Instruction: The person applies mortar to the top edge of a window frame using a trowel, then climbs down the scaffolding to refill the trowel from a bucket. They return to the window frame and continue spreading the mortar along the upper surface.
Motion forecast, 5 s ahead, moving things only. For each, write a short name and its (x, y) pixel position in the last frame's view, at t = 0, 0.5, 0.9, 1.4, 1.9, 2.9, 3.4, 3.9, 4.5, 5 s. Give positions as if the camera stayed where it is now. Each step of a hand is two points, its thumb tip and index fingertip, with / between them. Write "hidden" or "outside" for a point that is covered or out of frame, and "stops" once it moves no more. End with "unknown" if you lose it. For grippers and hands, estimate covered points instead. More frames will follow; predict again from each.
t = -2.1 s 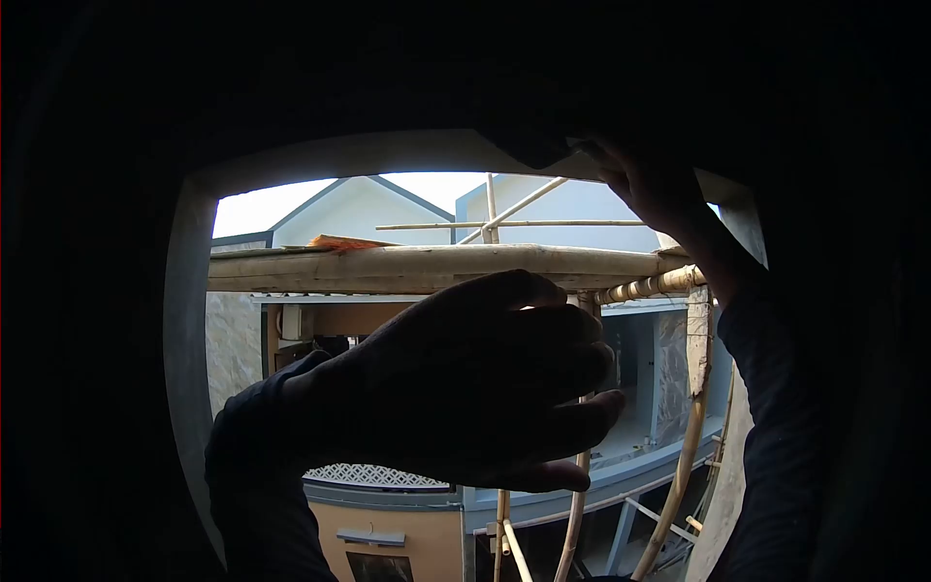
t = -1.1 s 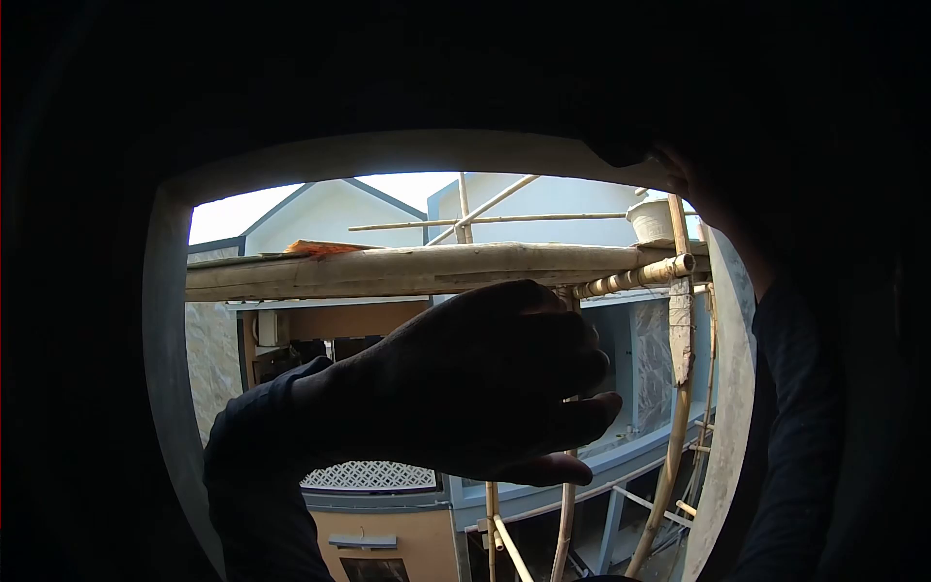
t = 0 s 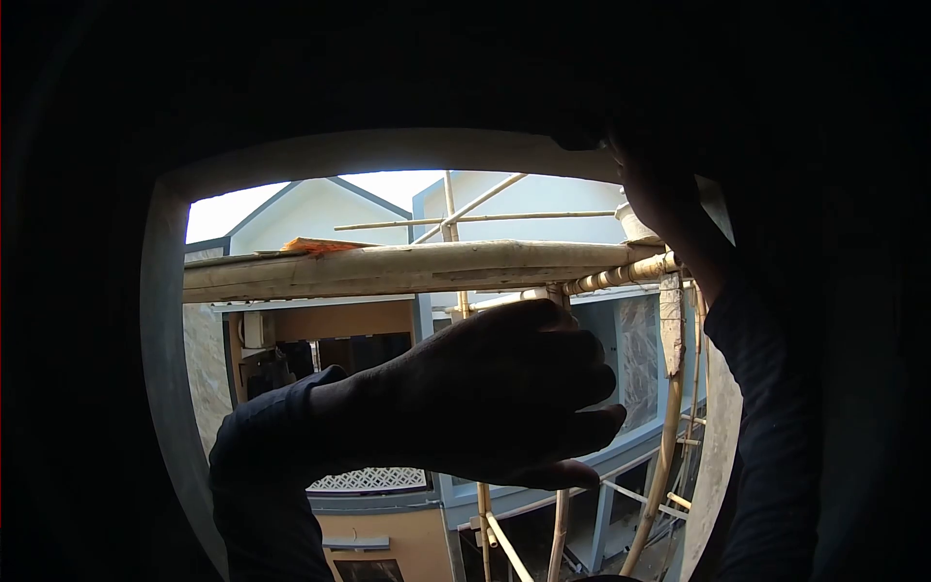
metal trowel with wooden handle: (576, 131) (498, 137) (559, 139) (559, 137) (569, 145) (482, 140) (525, 135) (653, 154) (568, 141) (443, 114)
left hand: (594, 475)/(607, 398) (596, 472)/(607, 402) (600, 486)/(614, 408) (601, 472)/(609, 404) (610, 476)/(632, 413) (619, 483)/(644, 419) (623, 476)/(647, 414) (607, 468)/(628, 410) (605, 465)/(609, 411) (579, 467)/(596, 414)
right hand: (623, 152)/(612, 123) (564, 162)/(545, 123) (608, 180)/(605, 140) (600, 168)/(593, 129) (619, 187)/(614, 154) (545, 178)/(539, 134) (571, 174)/(571, 145) (676, 172)/(685, 158) (641, 166)/(626, 135) (546, 109)/(504, 86)

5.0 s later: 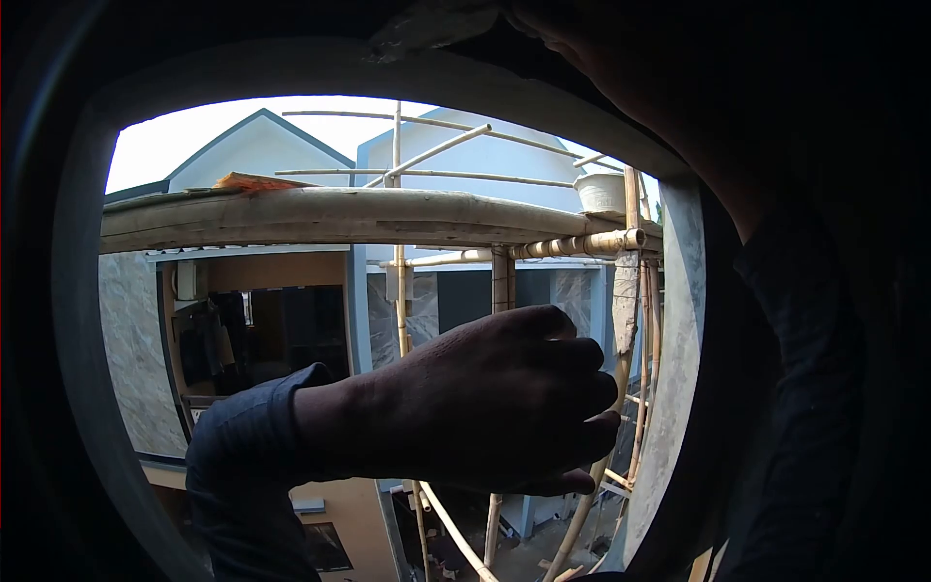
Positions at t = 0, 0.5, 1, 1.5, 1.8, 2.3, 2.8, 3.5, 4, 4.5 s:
metal trowel with wooden handle: (439, 23) (521, 42) (649, 127) (574, 68) (488, 55) (423, 67) (359, 94) (460, 55) (436, 57) (474, 52)
left hand: (583, 475)/(603, 411) (591, 479)/(613, 418) (599, 472)/(619, 415) (600, 480)/(620, 417) (556, 487)/(572, 416) (528, 489)/(541, 414) (546, 487)/(567, 417) (599, 493)/(614, 406) (641, 520)/(660, 398) (603, 544)/(684, 427)
right hand: (568, 44)/(525, 7) (632, 61)/(591, 34) (712, 158)/(702, 125) (582, 157)/(597, 133) (505, 133)/(527, 103) (468, 138)/(479, 89) (437, 169)/(437, 112) (524, 56)/(526, 81) (501, 56)/(506, 77) (535, 53)/(526, 72)

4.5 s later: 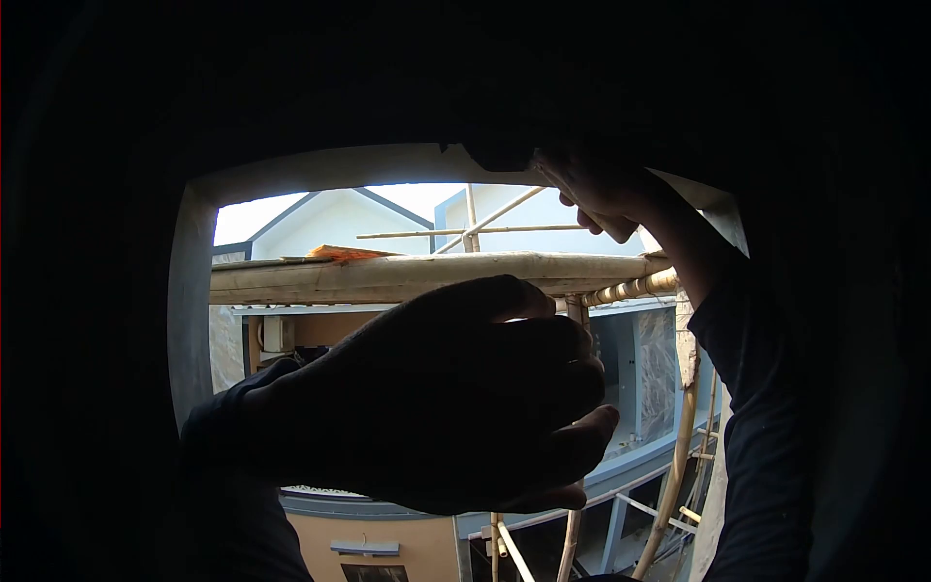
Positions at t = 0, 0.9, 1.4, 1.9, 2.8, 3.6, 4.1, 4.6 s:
metal trowel with wooden handle: (498, 148) (512, 149) (500, 166) (583, 164) (628, 174) (645, 185) (730, 201) (693, 192)
left hand: (567, 492)/(610, 403) (548, 490)/(586, 412) (613, 473)/(637, 404) (673, 454)/(703, 387) (757, 417)/(767, 368) (748, 414)/(757, 373) (731, 402)/(734, 365) (765, 408)/(778, 369)
right hand: (540, 143)/(541, 155) (547, 147)/(550, 155) (542, 185)/(552, 190) (615, 185)/(613, 173) (660, 184)/(658, 205) (679, 199)/(675, 210) (747, 198)/(742, 212) (710, 204)/(705, 210)

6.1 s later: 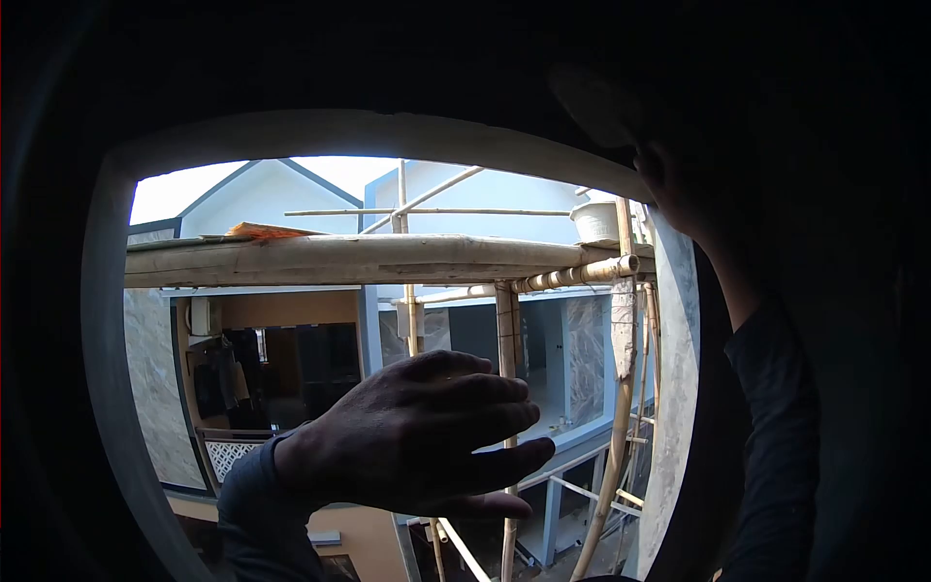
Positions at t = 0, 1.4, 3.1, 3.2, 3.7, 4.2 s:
metal trowel with wooden handle: (596, 106) (543, 122) hidden outside outside outside
left hand: (524, 502)/(545, 442) outside unknown
right hand: (636, 159)/(646, 150) (609, 131)/(603, 112) unknown

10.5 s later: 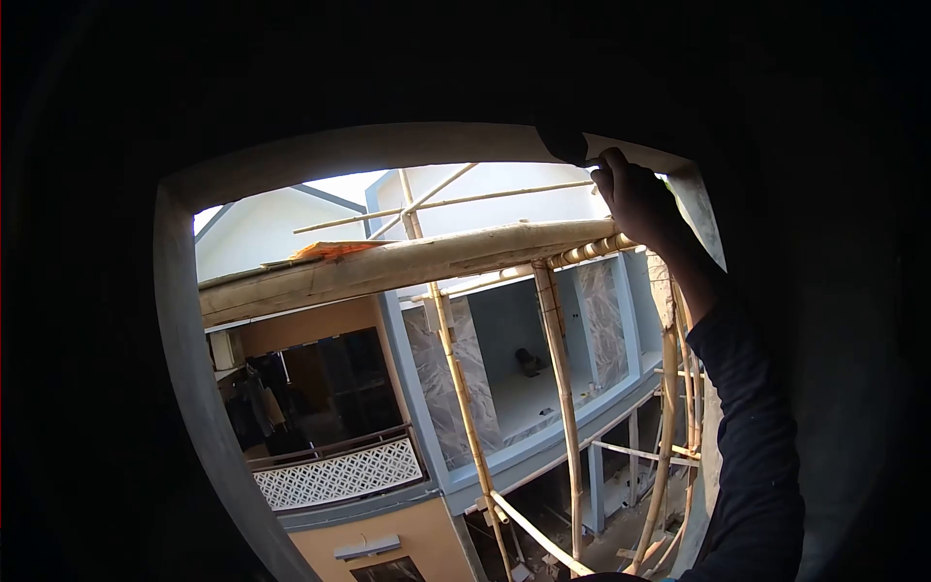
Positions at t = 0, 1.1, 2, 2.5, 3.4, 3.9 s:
metal trowel with wooden handle: hidden (598, 322) (604, 457) (642, 480) (654, 487) (644, 483)

